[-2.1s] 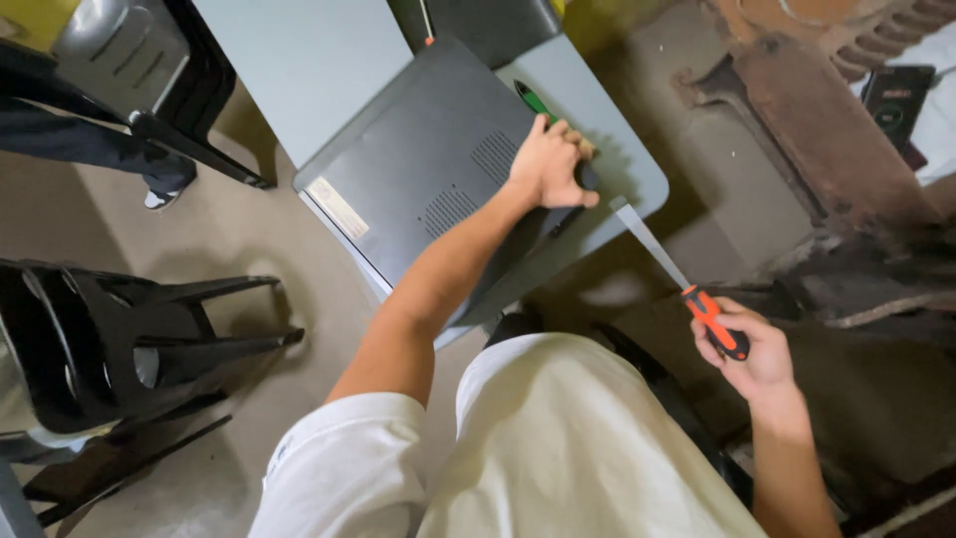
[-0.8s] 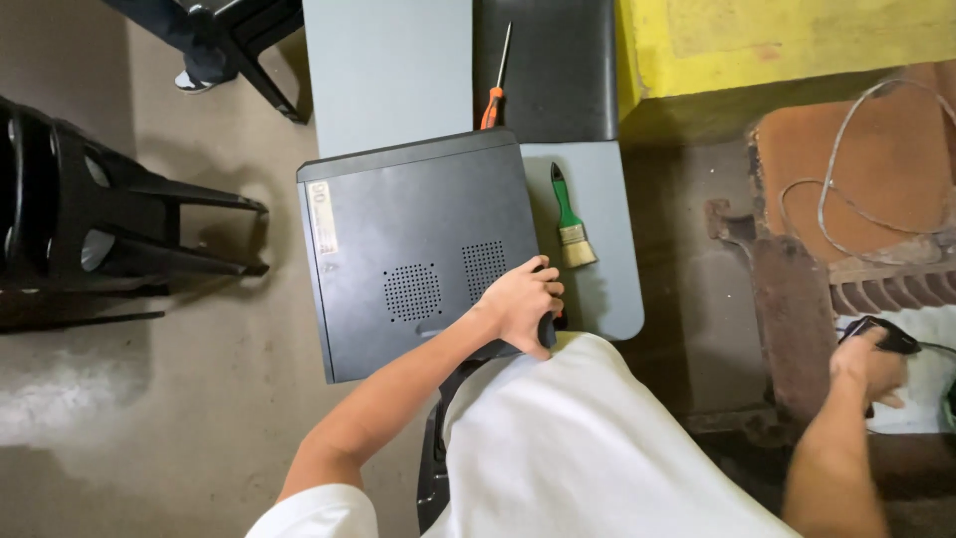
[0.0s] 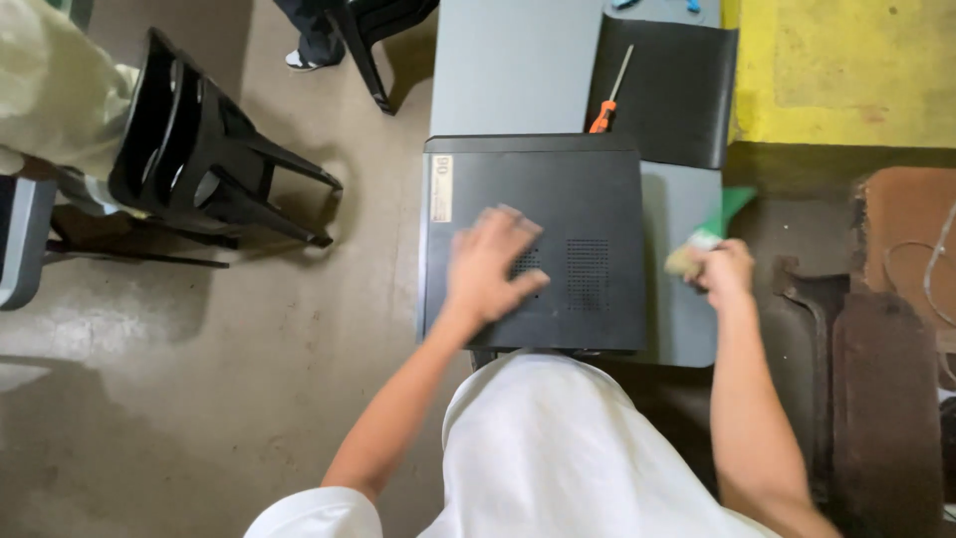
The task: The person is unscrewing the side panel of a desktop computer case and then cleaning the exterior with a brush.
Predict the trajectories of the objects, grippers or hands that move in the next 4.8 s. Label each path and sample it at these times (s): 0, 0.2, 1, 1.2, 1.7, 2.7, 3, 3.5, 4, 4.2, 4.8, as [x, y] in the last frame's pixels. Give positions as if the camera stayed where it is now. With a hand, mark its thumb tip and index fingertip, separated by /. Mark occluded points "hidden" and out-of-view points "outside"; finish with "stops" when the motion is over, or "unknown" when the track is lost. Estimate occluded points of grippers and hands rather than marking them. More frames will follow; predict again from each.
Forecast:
green-handled paintbrush: [711, 235] [640, 213] [600, 164] [439, 231] [396, 260] [481, 249] [561, 280] [590, 247] [522, 271] [506, 274] [623, 266]
left hand: [547, 282]/[535, 229] [471, 230]/[405, 189] [419, 214]/[420, 201] [419, 216]/[423, 200] [404, 216]/[432, 210] [432, 210]/[433, 205] [426, 209]/[425, 215] [423, 206]/[418, 211] [523, 301]/[512, 246] [521, 299]/[502, 268] [547, 313]/[534, 272]
right hand: [689, 254]/[706, 237] [602, 234]/[621, 212] [578, 170]/[584, 169] [432, 232]/[441, 231] [401, 240]/[413, 249] [473, 259]/[472, 259] [553, 282]/[553, 274] [569, 262]/[557, 267] [539, 252]/[533, 247] [504, 270]/[502, 271] [614, 250]/[619, 263]

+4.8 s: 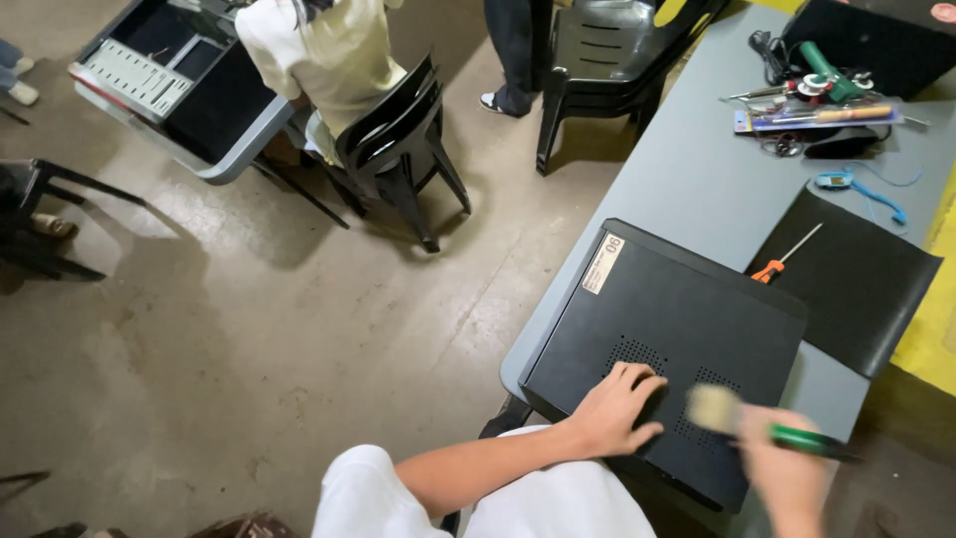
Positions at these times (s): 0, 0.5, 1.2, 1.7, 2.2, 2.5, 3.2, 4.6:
green-handled paintbrush: [769, 430] [804, 443] [831, 438] [812, 432] [829, 326] [780, 276] [782, 233] [801, 384]
left hand: [661, 430]/[666, 387] [707, 514]/[713, 512] [715, 511]/[741, 511] [721, 520]/[722, 514] [706, 529]/[708, 519] [710, 527]/[726, 517] [737, 537]/[758, 526] [740, 511]/[735, 489]
right hand: [749, 408]/[745, 422] [798, 425]/[785, 422] [841, 421]/[832, 437] [798, 407]/[797, 426] [833, 311]/[832, 339] [766, 276]/[785, 297] [752, 237]/[772, 252] [763, 374]/[755, 390]

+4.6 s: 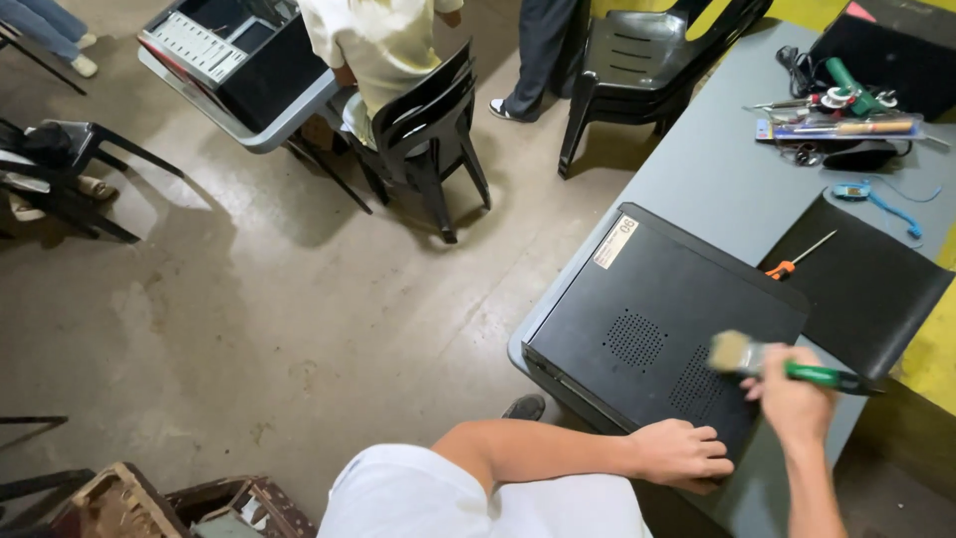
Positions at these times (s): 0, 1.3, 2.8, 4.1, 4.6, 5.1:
green-handled paintbrush: [786, 368] [811, 409] [734, 439] [773, 475] [689, 508] [637, 487]
left hand: [719, 490]/[715, 469] [340, 263]/[453, 347] [606, 272]/[581, 279] [665, 451]/[698, 432] [701, 431]/[743, 430] [703, 432]/[740, 427]
right hand: [750, 356]/[742, 373] [802, 392]/[811, 424] [732, 423]/[740, 445] [768, 465]/[777, 483] [697, 496]/[713, 491] [620, 453]/[634, 469]

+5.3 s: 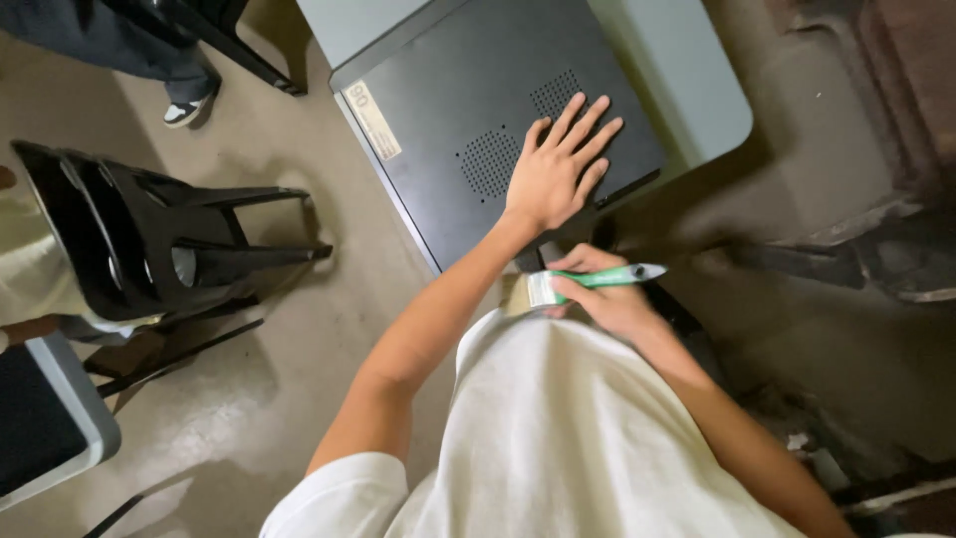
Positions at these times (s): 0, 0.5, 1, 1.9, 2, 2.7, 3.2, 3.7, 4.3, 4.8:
green-handled paintbrush: [578, 282] [696, 63] outside [633, 5] outside [696, 81] [660, 11] [451, 25] [317, 113] [342, 158]
left hand: [605, 162]/[619, 122] [535, 86]/[516, 54] [527, 91]/[502, 63] [527, 91]/[505, 56] [526, 88]/[505, 57] [527, 88]/[503, 59] [462, 100]/[422, 83] [382, 153]/[382, 162] [351, 181]/[375, 152] [400, 197]/[356, 169]
right hand: [563, 268]/[567, 265] [684, 37]/[702, 32] outside [601, 11]/[611, 12] [609, 2]/[622, 4] [677, 89]/[688, 89] [627, 21]/[628, 13] [427, 51]/[434, 55] [338, 145]/[344, 140] [340, 167]/[345, 161]

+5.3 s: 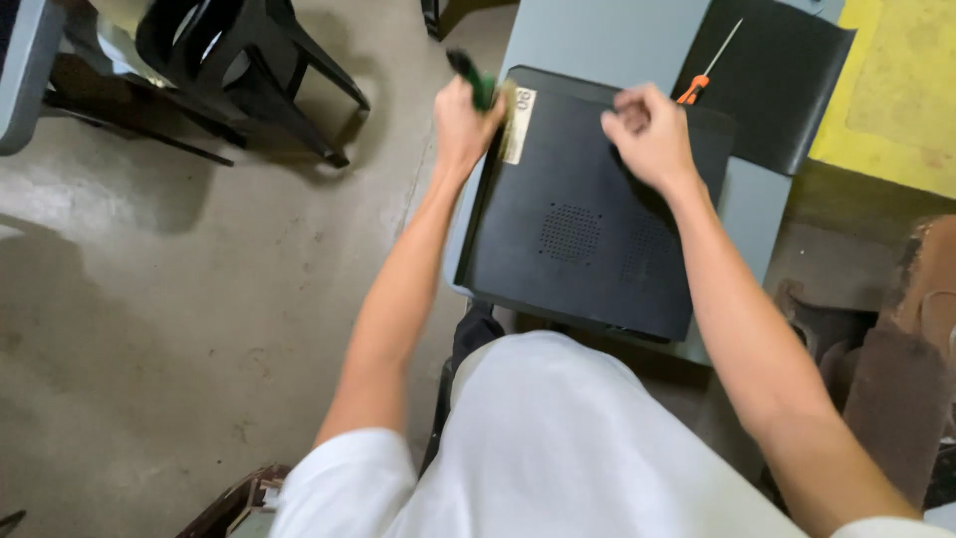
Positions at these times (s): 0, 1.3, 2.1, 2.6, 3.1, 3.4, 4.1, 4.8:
green-handled paintbrush: [482, 90] [452, 253] [448, 251] [530, 42] [610, 232] [616, 229] [614, 268] [599, 359]
left hand: [502, 90]/[490, 104] [471, 269]/[444, 280] [481, 251]/[464, 276] [539, 58]/[518, 70] [611, 255]/[603, 238] [650, 272]/[618, 256] [535, 183]/[494, 142] [545, 202]/[509, 157]
right hand: [608, 113]/[616, 106] [644, 148]/[642, 144] [647, 146]/[645, 142] [654, 155]/[650, 150] [609, 241]/[602, 182] [612, 256]/[613, 246] [589, 260]/[590, 263] [615, 374]/[583, 331]

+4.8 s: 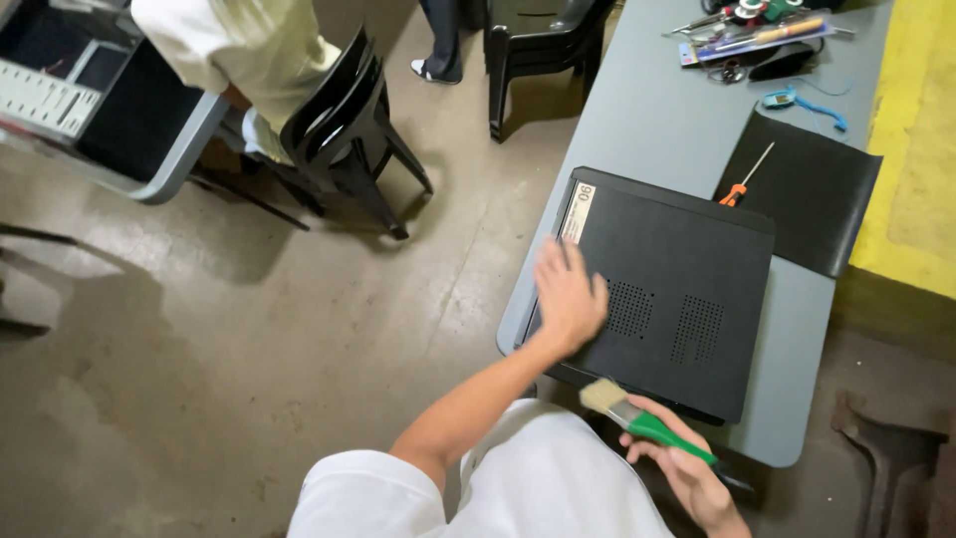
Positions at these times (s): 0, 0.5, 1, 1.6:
green-handled paintbrush: [654, 427] [665, 447] [614, 424] [574, 425]
left hand: [603, 281]/[574, 242] [698, 397]/[669, 398] [705, 337]/[725, 295] [701, 333]/[718, 292]
right hand: [671, 441]/[637, 400] [693, 459]/[662, 449] [594, 448]/[599, 441] [586, 452]/[584, 440]

